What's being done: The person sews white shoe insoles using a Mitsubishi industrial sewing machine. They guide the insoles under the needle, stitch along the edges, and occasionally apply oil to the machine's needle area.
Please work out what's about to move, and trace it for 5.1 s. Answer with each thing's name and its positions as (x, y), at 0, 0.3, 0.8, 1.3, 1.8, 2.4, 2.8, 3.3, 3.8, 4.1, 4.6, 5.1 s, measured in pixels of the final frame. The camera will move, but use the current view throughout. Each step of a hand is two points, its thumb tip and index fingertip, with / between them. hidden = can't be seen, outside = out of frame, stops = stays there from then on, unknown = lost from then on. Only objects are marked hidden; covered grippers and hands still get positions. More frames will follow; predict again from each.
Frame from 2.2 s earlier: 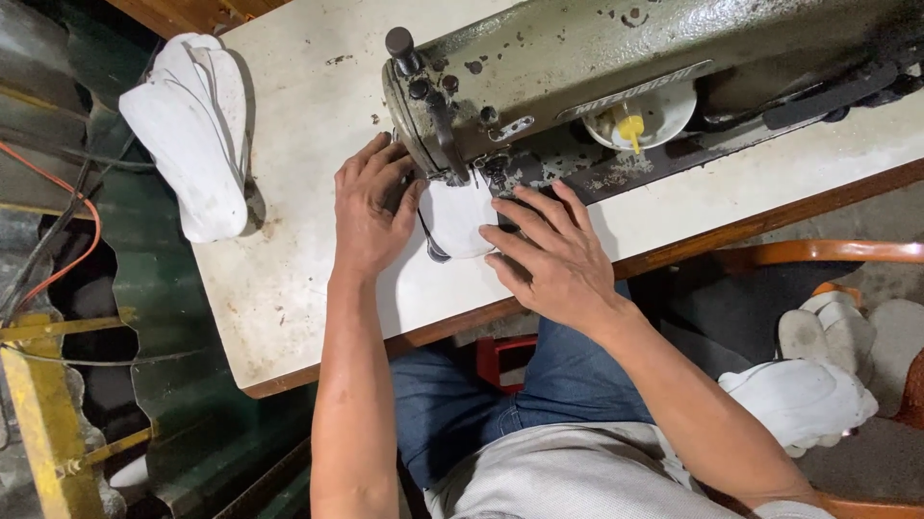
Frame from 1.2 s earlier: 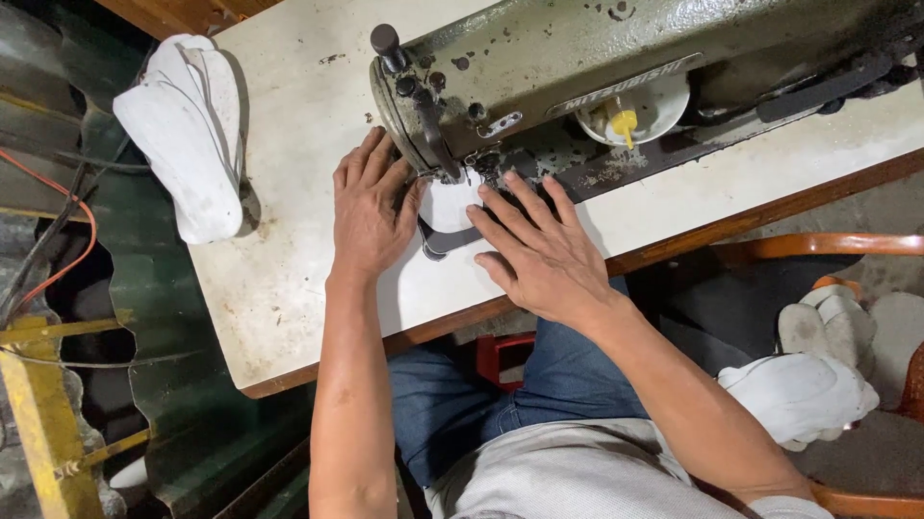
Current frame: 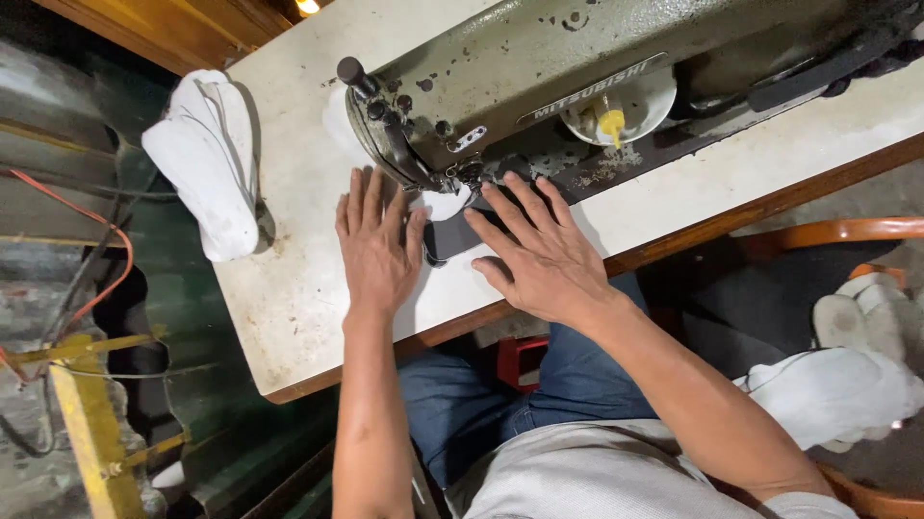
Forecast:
white shoe insole: (393, 180) (399, 221) (444, 240) (463, 249) (464, 246) (462, 237) (460, 229) (456, 224) (457, 218) stops
left hand: (424, 211)/(409, 189) (446, 257)/(433, 227) (483, 289)/(463, 257) (525, 325)/(499, 287) (511, 320)/(488, 279) (504, 306)/(476, 270) (496, 299)/(472, 267) (488, 289)/(468, 260) (482, 281)/(463, 255) (477, 276)/(460, 251) (472, 269)/(455, 246) (438, 245)/(434, 225)
right hand: (473, 266)/(464, 214) (478, 261)/(470, 215) (482, 258)/(470, 217) (494, 247)/(477, 218) stops

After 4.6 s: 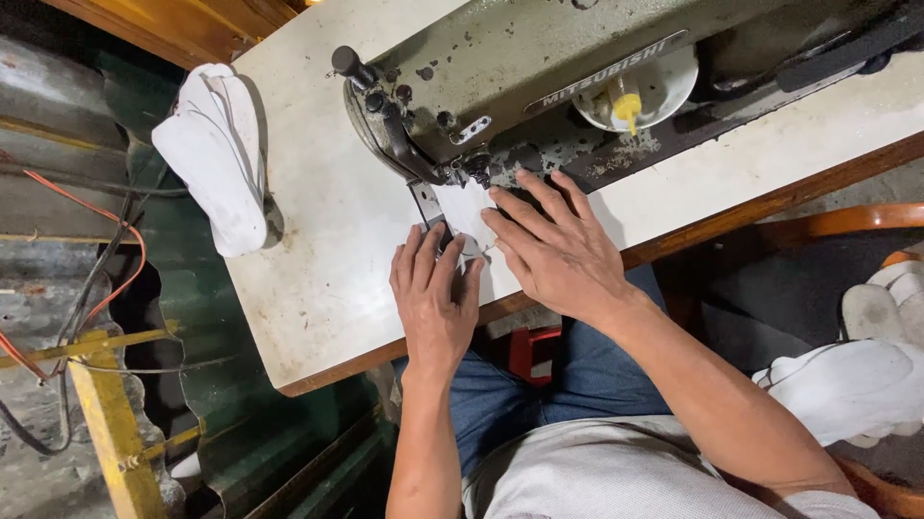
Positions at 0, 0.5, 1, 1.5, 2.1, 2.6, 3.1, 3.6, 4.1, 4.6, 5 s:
white shoe insole: (462, 205) (463, 204) (457, 200) (454, 196) (453, 194) (450, 190) (382, 192) (425, 219) (476, 244) (476, 240) (476, 230)
left hand: (479, 262)/(461, 239) (444, 238)/(440, 217) (428, 188)/(413, 145) (425, 179)/(415, 143) (432, 179)/(424, 155) (430, 182)/(420, 163) (421, 219)/(412, 197) (434, 258)/(418, 228) (529, 306)/(481, 254) (553, 321)/(489, 252) (556, 307)/(502, 249)

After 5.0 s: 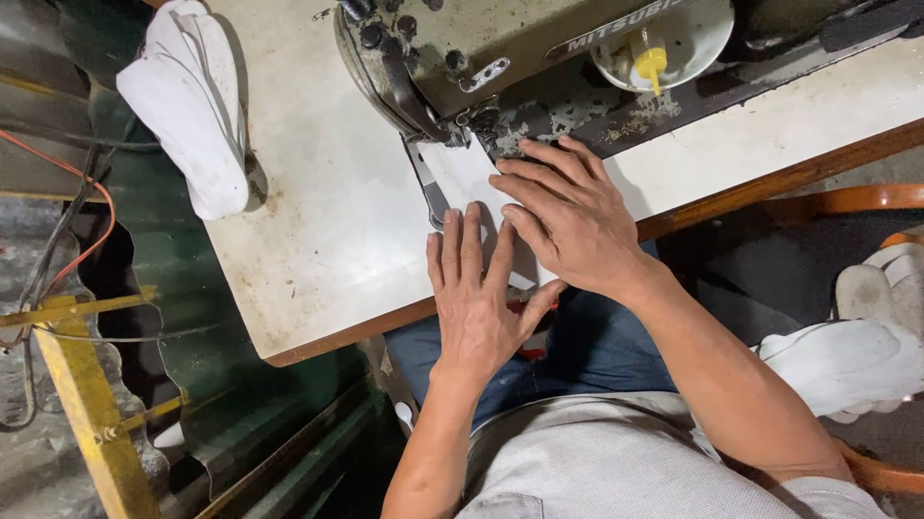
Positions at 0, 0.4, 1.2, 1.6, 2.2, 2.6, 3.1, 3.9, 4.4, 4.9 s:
white shoe insole: (479, 196) (477, 189) (472, 182) (471, 179) (468, 176) (467, 175) (465, 173) stops
left hand: (561, 281)/(506, 218) (556, 272)/(509, 217) (541, 264)/(509, 217) (534, 264)/(504, 219) (519, 266)/(495, 227) (514, 263)/(488, 227) (502, 252)/(481, 220) (498, 244)/(460, 212) (495, 242)/(457, 206) (494, 241)/(457, 204)

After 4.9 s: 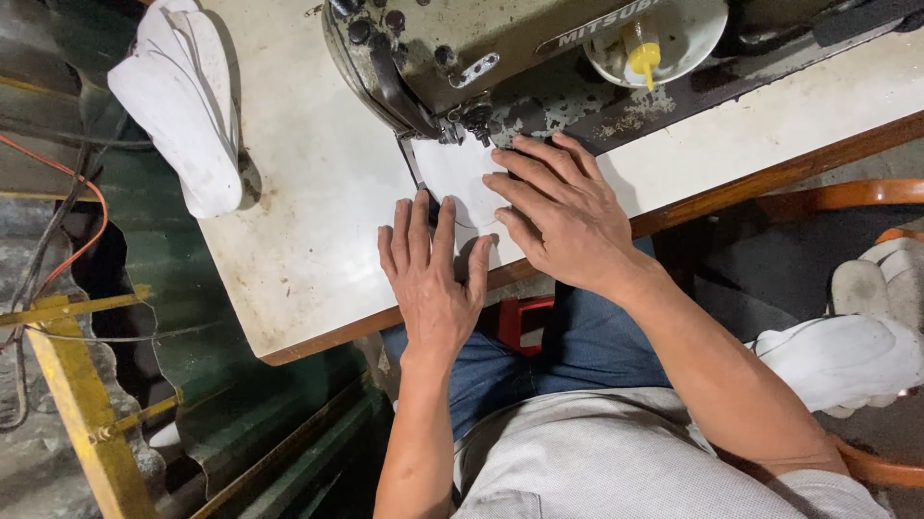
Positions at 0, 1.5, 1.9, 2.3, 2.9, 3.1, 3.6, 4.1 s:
white shoe insole: (453, 167) (449, 159) (453, 156) (481, 153) (569, 130) (569, 130) (478, 148) (427, 155)
white shoe insole: (839, 360) (839, 360) (839, 360) (839, 360) (889, 365) (886, 361) (891, 369) (648, 320)
left hand: (489, 239)/(450, 201) (488, 236)/(452, 201) (486, 233)/(457, 189) (495, 227)/(465, 183) (535, 225)/(492, 182) (544, 223)/(511, 180) (494, 216)/(461, 166) (461, 216)/(430, 170)
right hand: (494, 211)/(484, 184) (495, 209)/(483, 189) (494, 209)/(482, 190) (549, 239)/(537, 208) (805, 355)/(853, 371) (796, 348)/(873, 375) (867, 379)/(885, 392) (661, 360)/(650, 346)

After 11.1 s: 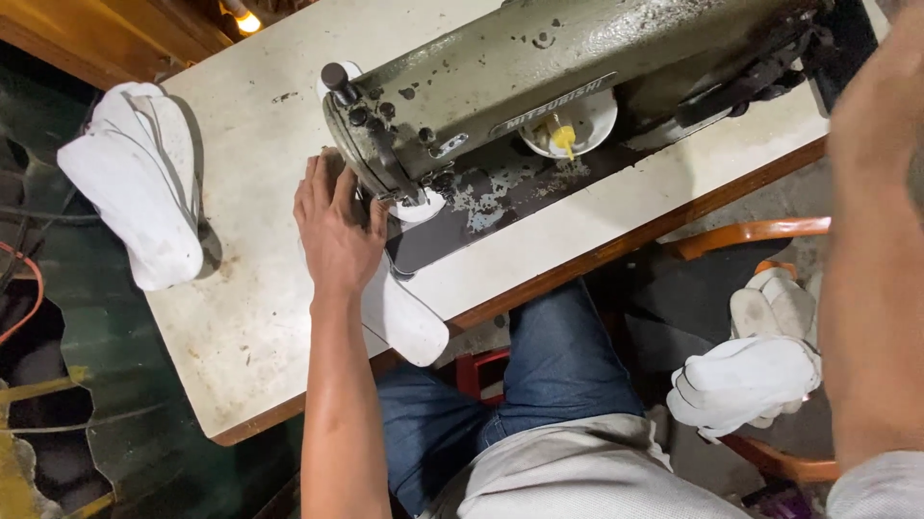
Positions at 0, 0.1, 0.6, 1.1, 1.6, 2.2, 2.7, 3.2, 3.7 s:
white shoe insole: (404, 206) (406, 206) (338, 139) (339, 141) (341, 142) (349, 148) (349, 148) stops
small oil bottle with yellow nozzle: (559, 131) (559, 131) (559, 131) (553, 138) (557, 163) (493, 186) (488, 187) (488, 187) (476, 223)
right hand: (901, 6)/(883, 37) (807, 49)/(797, 63) (605, 130)/(574, 118) (605, 143)/(548, 131) (552, 181)/(545, 146) (477, 171)/(479, 174) (491, 152)/(474, 178) (481, 180)/(483, 174) (463, 224)/(463, 211)

